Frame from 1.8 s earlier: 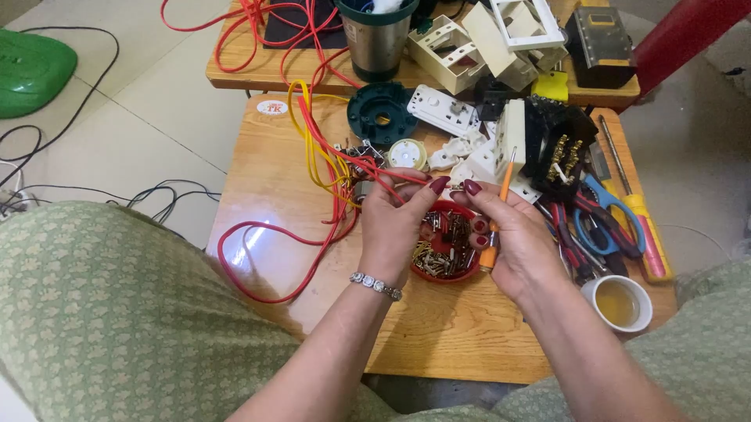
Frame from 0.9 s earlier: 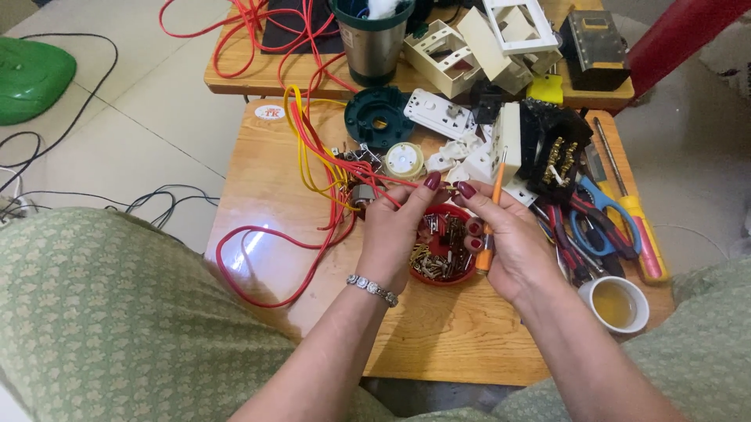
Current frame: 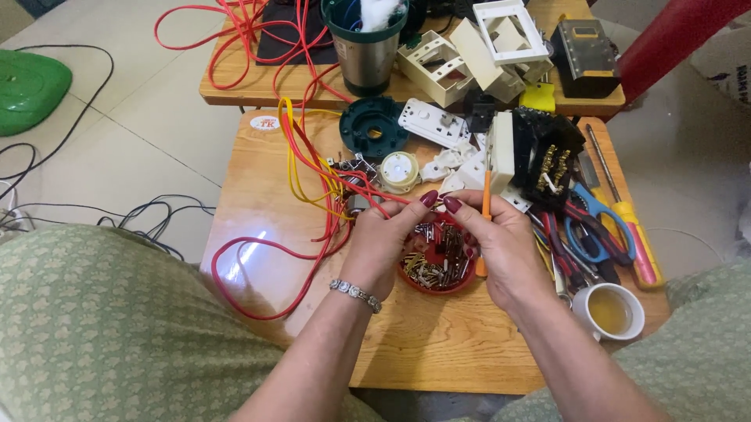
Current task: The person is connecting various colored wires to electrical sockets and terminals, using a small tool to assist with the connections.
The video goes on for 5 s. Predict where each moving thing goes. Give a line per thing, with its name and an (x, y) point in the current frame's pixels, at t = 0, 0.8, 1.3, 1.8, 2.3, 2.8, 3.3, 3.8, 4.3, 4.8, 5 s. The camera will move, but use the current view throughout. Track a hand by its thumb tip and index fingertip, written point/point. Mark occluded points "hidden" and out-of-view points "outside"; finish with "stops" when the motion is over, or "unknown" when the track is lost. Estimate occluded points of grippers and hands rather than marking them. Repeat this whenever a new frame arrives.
orange tester screwdriver: (486, 213) (488, 211) (486, 210) (488, 214) (486, 215) (417, 220) (417, 220) (417, 220) (419, 219) (423, 232) (425, 225)
bunch of red and yellow wires: (323, 190) (321, 190) (320, 188) (320, 190) (321, 195) (295, 204) stops
left hand: (433, 199)/(428, 211) (437, 203)/(429, 207) (434, 201)/(428, 207) (438, 199)/(431, 202) (434, 202)/(430, 206) (367, 163)/(368, 182) (381, 171)/(384, 190) (380, 170)/(380, 190) (384, 172)/(383, 192) stops
right hand: (446, 202)/(451, 197) (445, 201)/(451, 193) (445, 201)/(450, 194) (450, 199)/(454, 193) (445, 200)/(449, 190) (422, 241)/(413, 200) (418, 237)/(411, 204) (417, 237)/(412, 205) (423, 234)/(412, 204) (423, 227)/(410, 210) (420, 240)/(421, 221)

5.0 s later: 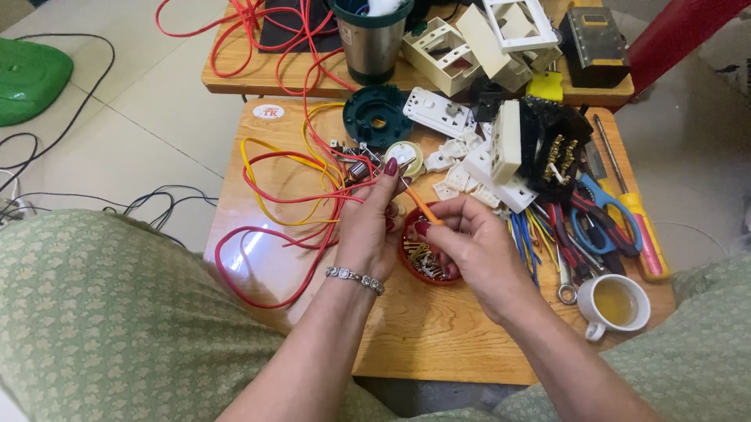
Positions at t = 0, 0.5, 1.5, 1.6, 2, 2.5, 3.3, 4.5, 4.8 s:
right hand: (427, 233)/(428, 214) (426, 218)/(418, 216) (435, 214)/(421, 215) (434, 216)/(422, 214) (437, 213)/(417, 215) (437, 213)/(419, 214) (430, 212)/(412, 211) (437, 222)/(427, 212) (441, 213)/(424, 217)

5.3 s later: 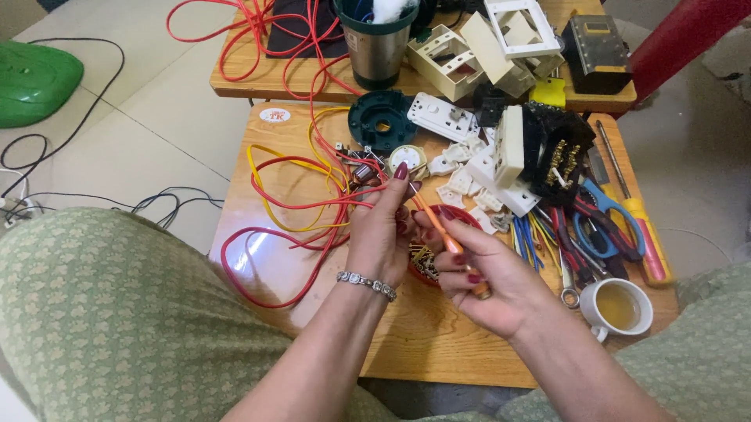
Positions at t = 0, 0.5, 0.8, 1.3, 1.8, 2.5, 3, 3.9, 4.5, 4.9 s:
orange tester screwdriver: (445, 233) (430, 214) (444, 232) (442, 229) (429, 212) (447, 233) (444, 231) (489, 193) (495, 189) (498, 185)
bunch of red and yellow wires: (307, 205) (305, 207) (306, 208) (308, 208) (309, 208) (308, 207) (306, 205) (313, 202) (322, 192) (324, 190)
left hand: (408, 172)/(411, 187) (404, 175)/(409, 188) (403, 173)/(405, 190) (403, 178)/(407, 193) (403, 175)/(406, 189) (411, 172)/(410, 189) (405, 168)/(410, 184) (422, 174)/(423, 189) (444, 184)/(442, 201) (433, 178)/(440, 198)
right hand: (446, 217)/(426, 215) (435, 219)/(425, 208) (441, 212)/(427, 212) (439, 210)/(422, 214) (436, 227)/(427, 206) (447, 218)/(441, 219) (445, 214)/(442, 215) (469, 179)/(465, 182) (465, 187)/(467, 187) (472, 181)/(474, 183)

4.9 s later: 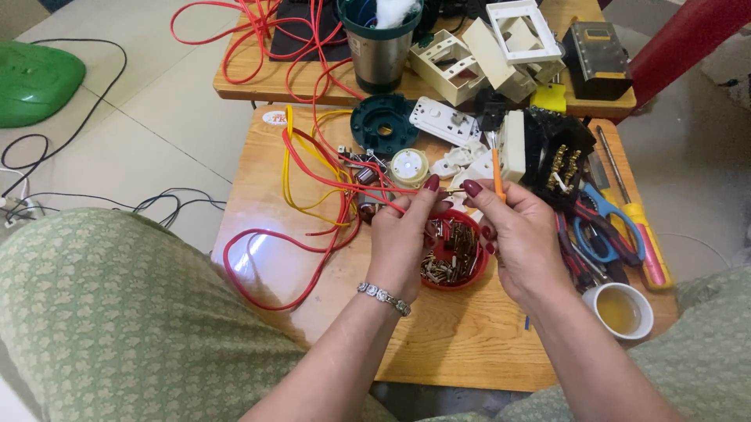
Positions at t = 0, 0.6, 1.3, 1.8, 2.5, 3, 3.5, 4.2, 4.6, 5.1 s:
orange tester screwdriver: (499, 190) (507, 184) (482, 190) (475, 211) (485, 213) (483, 212) (484, 211) (480, 216) (458, 201) (438, 209)
bunch of red and yellow wires: (325, 193) (326, 193) (302, 198) (289, 242) (297, 246) (296, 247) (297, 244) (293, 246) (283, 246) (284, 245)
left hand: (434, 182)/(441, 202) (455, 198)/(449, 213) (405, 216)/(404, 216) (399, 184)/(401, 188) (404, 245)/(407, 238) (405, 240)/(408, 232) (407, 242)/(407, 232) (410, 213)/(409, 209) (375, 182)/(384, 165) (400, 176)/(392, 169)
right hand: (473, 186)/(474, 188) (481, 187)/(482, 190) (450, 202)/(450, 196) (462, 233)/(462, 224) (474, 230)/(472, 223) (472, 229)/(471, 224) (470, 229)/(469, 223) (465, 231)/(464, 225) (463, 218)/(454, 197) (450, 224)/(435, 199)

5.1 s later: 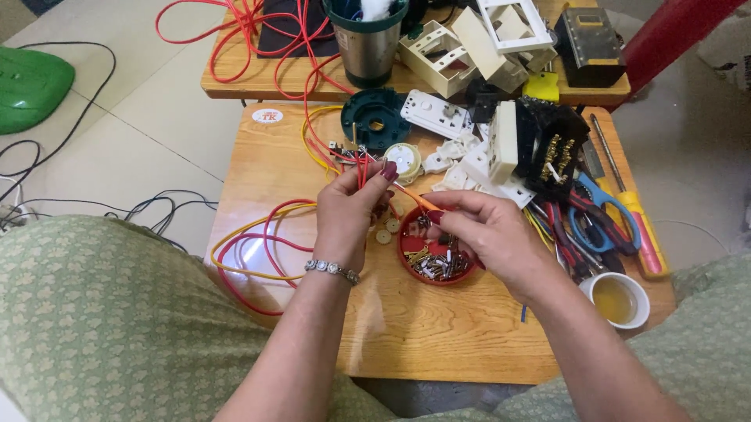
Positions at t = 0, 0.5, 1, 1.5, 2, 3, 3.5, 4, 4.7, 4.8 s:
orange tester screwdriver: (431, 207) (431, 207) (433, 210) (440, 213) (435, 213) (444, 214) (449, 214) (449, 215) (451, 219) (454, 220)
left hand: (392, 175)/(384, 168) (399, 174)/(390, 168) (403, 178)/(396, 173) (407, 188)/(400, 179) (409, 189)/(401, 185) (412, 190)/(406, 186) (415, 193)/(408, 188) stops
right hand: (443, 222)/(427, 197) (444, 221)/(431, 197) (450, 221)/(432, 201) (450, 231)/(436, 204) (460, 228)/(441, 218) (475, 228)/(453, 216) (472, 228)/(452, 215) (475, 229)/(454, 213) (472, 235)/(456, 219) (472, 238)/(455, 218)

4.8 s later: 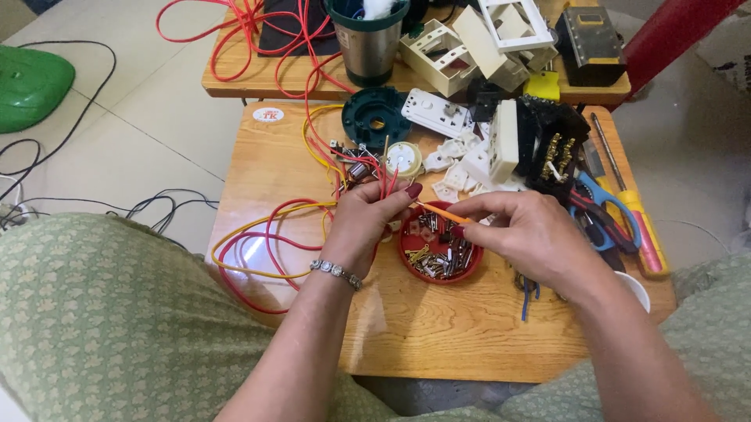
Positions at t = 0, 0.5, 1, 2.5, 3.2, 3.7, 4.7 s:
orange tester screwdriver: (455, 218) (463, 215) (448, 211) (451, 214) (460, 207) stops
bunch of red and yellow wires: (280, 245) (280, 246) (280, 245) (286, 250) (293, 251) stops
left hand: (415, 194)/(410, 188) (417, 196)/(410, 191) (415, 195)/(412, 189) (430, 183)/(426, 173) (404, 162)/(398, 163) (392, 164)/(393, 170) (405, 166)/(407, 171)
right hand: (473, 237)/(456, 216) (472, 229)/(453, 210) (477, 222)/(456, 213) (414, 220)/(416, 216) (427, 208)/(427, 206) (435, 200)/(427, 210) (431, 203)/(428, 215)

